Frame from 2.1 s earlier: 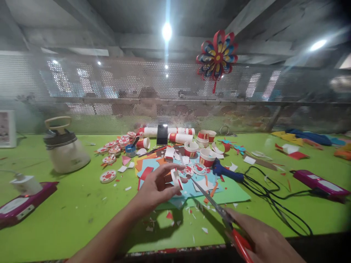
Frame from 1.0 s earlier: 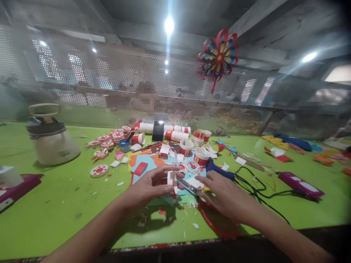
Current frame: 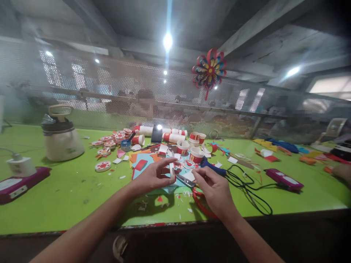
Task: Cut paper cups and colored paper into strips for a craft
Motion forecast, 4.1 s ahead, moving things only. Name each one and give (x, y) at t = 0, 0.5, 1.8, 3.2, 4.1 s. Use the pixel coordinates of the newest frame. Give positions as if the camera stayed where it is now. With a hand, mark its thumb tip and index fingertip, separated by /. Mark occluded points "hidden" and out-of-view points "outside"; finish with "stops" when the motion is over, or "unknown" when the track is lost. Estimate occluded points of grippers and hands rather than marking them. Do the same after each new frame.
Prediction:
scissors with red and yellow handles: (196, 192) (196, 192) (196, 192) (214, 202) (207, 226)
red and white paper cup base: (172, 171) (169, 163) (182, 176) (167, 167) (177, 173)
left hand: (176, 180)/(180, 162) (170, 171)/(172, 156) (179, 170)/(184, 161) (162, 164)/(168, 155) (174, 176)/(180, 166)
right hand: (193, 174)/(192, 177) (180, 165)/(175, 175) (185, 170)/(183, 166) (207, 208)/(204, 207) (201, 245)/(196, 229)

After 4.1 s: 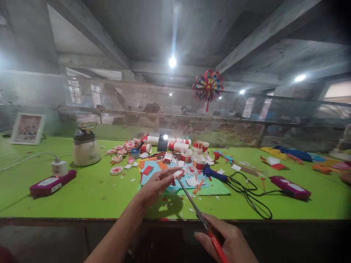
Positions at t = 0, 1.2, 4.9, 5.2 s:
red and white paper cup base: (178, 174) (178, 175) (179, 181) (179, 182)
left hand: (175, 176)/(181, 169) (176, 176)/(181, 169) (178, 185)/(185, 177) (178, 186)/(185, 177)

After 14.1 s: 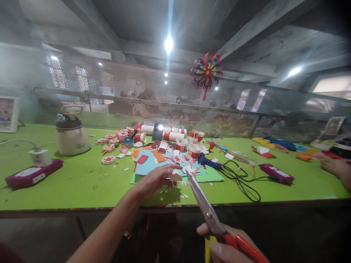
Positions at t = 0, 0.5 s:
left hand: (174, 170)/(182, 169) (173, 182)/(181, 163)

